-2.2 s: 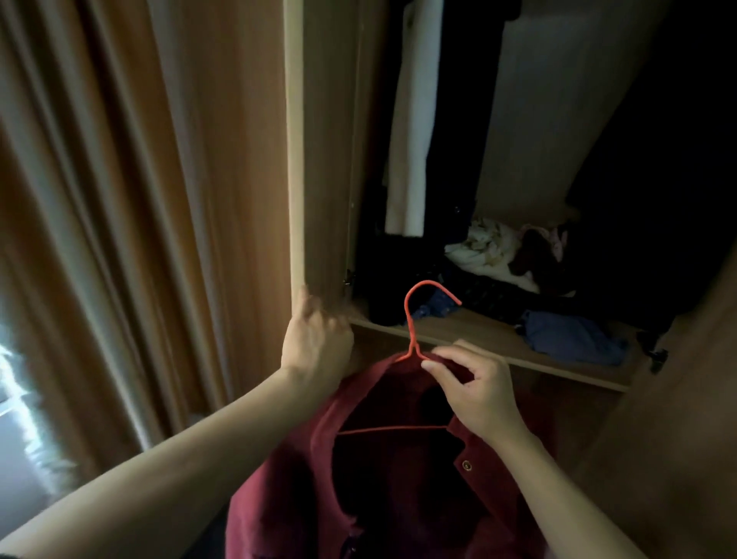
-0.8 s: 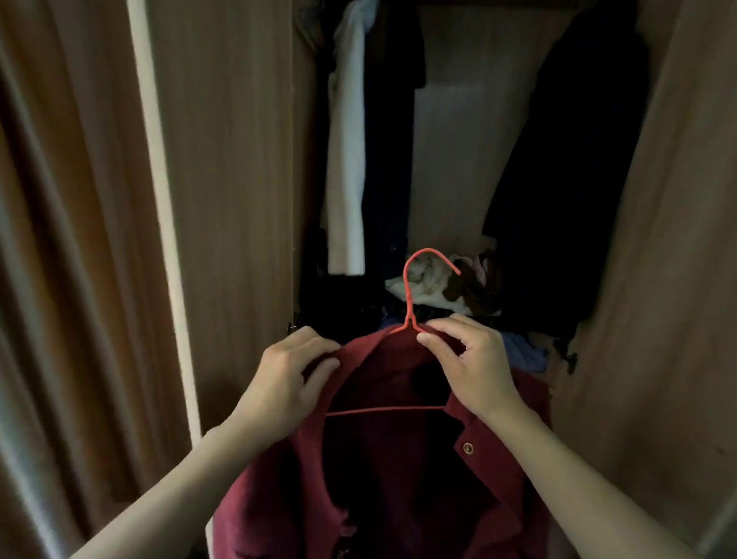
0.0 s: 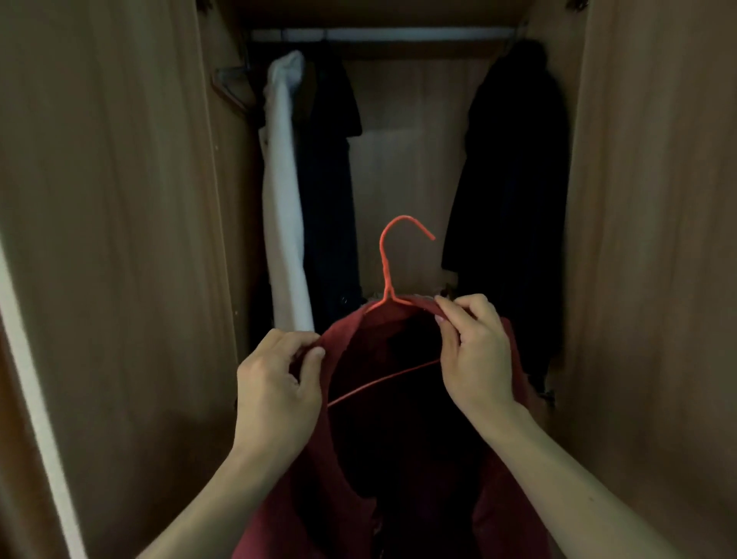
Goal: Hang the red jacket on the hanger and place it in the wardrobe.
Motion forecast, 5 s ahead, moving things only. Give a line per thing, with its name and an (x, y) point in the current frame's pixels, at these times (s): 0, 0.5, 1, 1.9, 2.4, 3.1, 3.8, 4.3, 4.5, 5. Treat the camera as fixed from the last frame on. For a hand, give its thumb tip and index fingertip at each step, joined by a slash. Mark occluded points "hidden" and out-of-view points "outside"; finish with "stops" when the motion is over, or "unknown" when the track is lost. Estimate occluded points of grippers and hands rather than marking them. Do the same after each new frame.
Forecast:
red jacket on an orange hanger: (397, 444) (434, 359) (437, 294) (370, 210) (368, 177) (360, 144) (352, 128) (357, 142) (360, 147) (361, 167)
left hand: (317, 349)/(323, 341) (373, 279)/(382, 271) (382, 220)/(389, 214) (338, 150)/(342, 143) (345, 121)/(352, 118) (360, 80)/(363, 83) (353, 67)/(358, 70) (363, 90)/(367, 85) (365, 99)/(370, 89) (375, 116)/(368, 88)
right hand: (444, 320)/(442, 295) (455, 260)/(452, 235) (471, 215)/(454, 190) (406, 135)/(407, 135) (397, 109)/(399, 106) (387, 79)/(389, 78) (380, 69)/(377, 68) (382, 83)/(384, 83) (376, 97)/(389, 85) (392, 133)/(406, 117)

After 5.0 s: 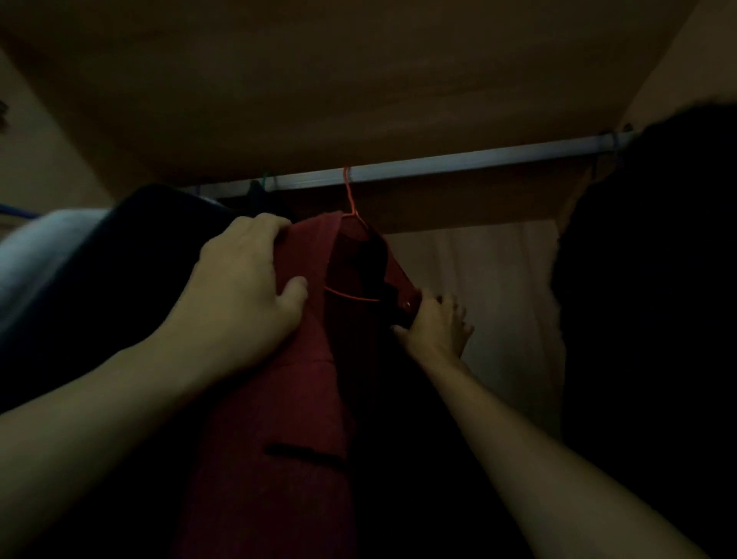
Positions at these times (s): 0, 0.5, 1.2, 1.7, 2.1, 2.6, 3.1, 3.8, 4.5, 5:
red jacket on an orange hanger: (305, 403) (355, 423) (344, 410) (297, 406) (297, 410) (315, 417) (274, 427) (201, 556) hidden hidden
left hand: (309, 275)/(291, 215) (371, 278)/(354, 224) (344, 269)/(357, 278) (296, 250)/(309, 253) (309, 285)/(312, 284) (305, 307)/(319, 302) (279, 294)/(289, 286) (270, 368)/(223, 242) unknown
right hand: (395, 325)/(422, 297) (389, 284)/(370, 281) (328, 246)/(310, 250) (287, 228)/(278, 259) (288, 246)/(299, 273) (298, 275)/(300, 279) (257, 253)/(266, 275) (246, 304)/(256, 274) unknown

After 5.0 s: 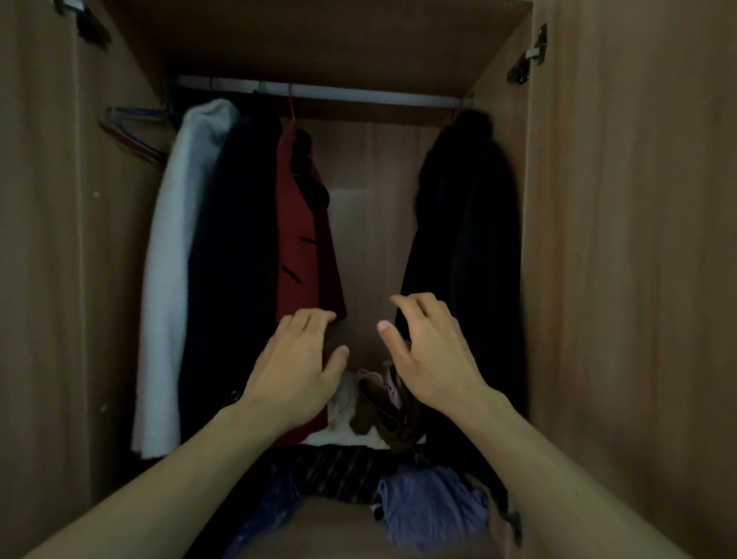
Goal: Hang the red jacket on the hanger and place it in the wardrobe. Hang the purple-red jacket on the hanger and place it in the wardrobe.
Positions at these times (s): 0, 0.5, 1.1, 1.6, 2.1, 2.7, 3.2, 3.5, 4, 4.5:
left hand: (346, 341)/(334, 307) (396, 407)/(389, 364) outside unknown
right hand: (381, 321)/(393, 295) (452, 402)/(467, 351) unknown

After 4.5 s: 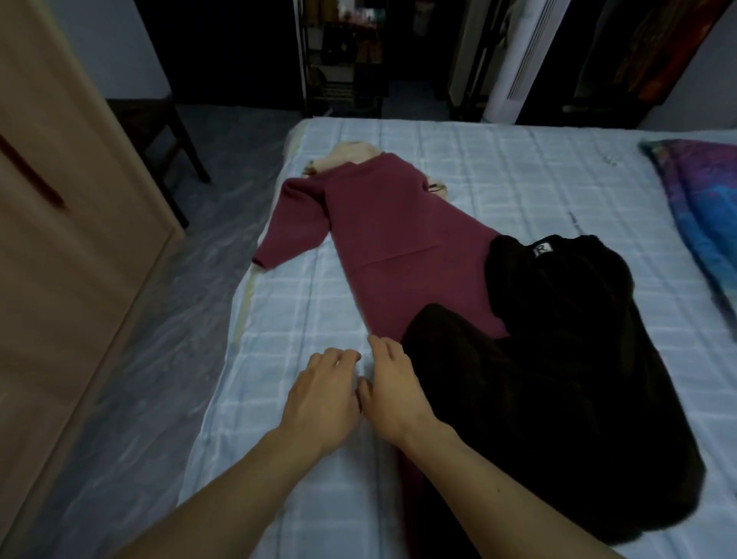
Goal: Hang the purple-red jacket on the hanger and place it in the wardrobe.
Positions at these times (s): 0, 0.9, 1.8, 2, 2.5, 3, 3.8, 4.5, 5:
purple-red jacket on a teal hanger: (397, 254) (396, 266) (375, 363) (367, 411) (367, 500) (378, 444) (374, 471) outside outside
left hand: (358, 376)/(359, 348) (365, 344)/(376, 339) outside outside outside (394, 543)/(390, 508) (346, 506)/(371, 479) outside outside
right hand: (365, 379)/(372, 335) (414, 363)/(402, 331) outside outside outside (444, 500)/(453, 441) (429, 543)/(424, 478) outside outside

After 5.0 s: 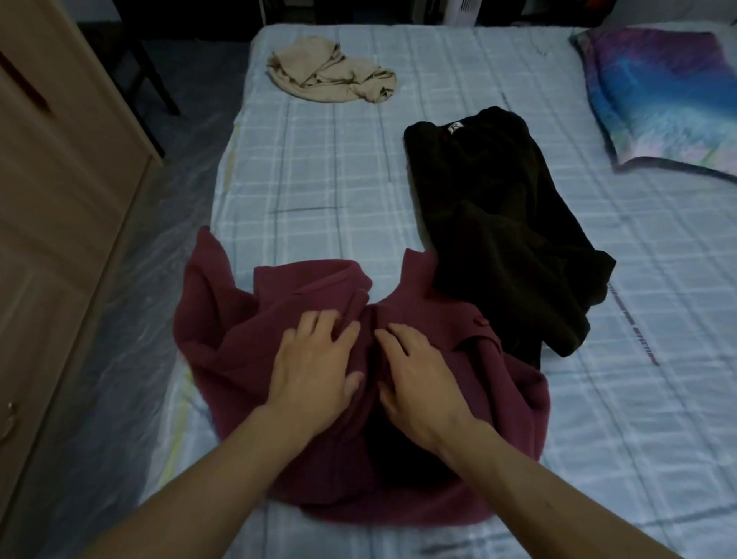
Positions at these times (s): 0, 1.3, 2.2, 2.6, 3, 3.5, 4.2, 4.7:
purple-red jacket on a teal hanger: (363, 386) (359, 406) (368, 405) (365, 402) (371, 340) hidden hidden hidden
left hand: (363, 371)/(358, 320) (284, 389)/(288, 372) (380, 312)/(380, 316) (372, 287)/(374, 293) outside unknown
right hand: (383, 378)/(376, 324) (324, 437)/(295, 400) (403, 367)/(402, 359) (359, 329)/(355, 320) (457, 90)/(442, 129) unknown

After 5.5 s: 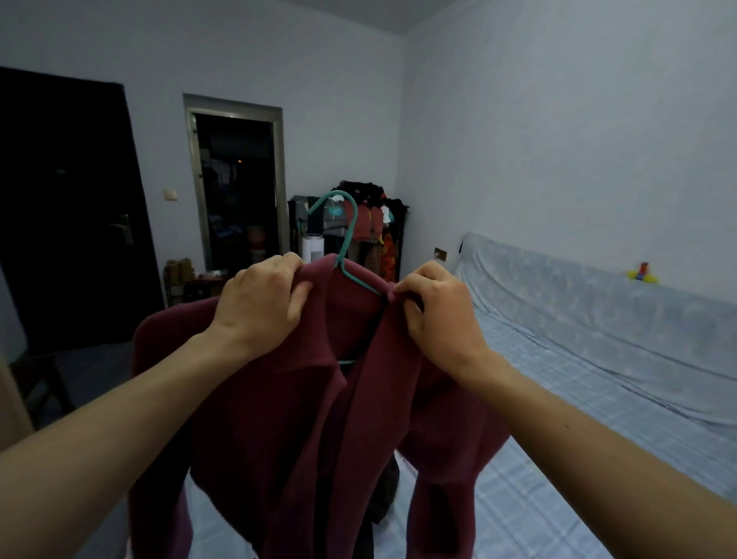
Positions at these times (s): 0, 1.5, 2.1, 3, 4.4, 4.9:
purple-red jacket on a teal hanger: (322, 421) (411, 414) (423, 391) (397, 383) (288, 415) (347, 468)
left hand: (311, 279)/(302, 274) (403, 243)/(390, 237) (402, 226)/(391, 221) (359, 254)/(354, 245) (263, 280)/(254, 261) (253, 317)/(238, 282)
right hand: (409, 298)/(393, 294) (521, 319)/(514, 275) (530, 279)/(530, 260) (475, 218)/(467, 189) (340, 280)/(324, 257) (357, 289)/(344, 260)

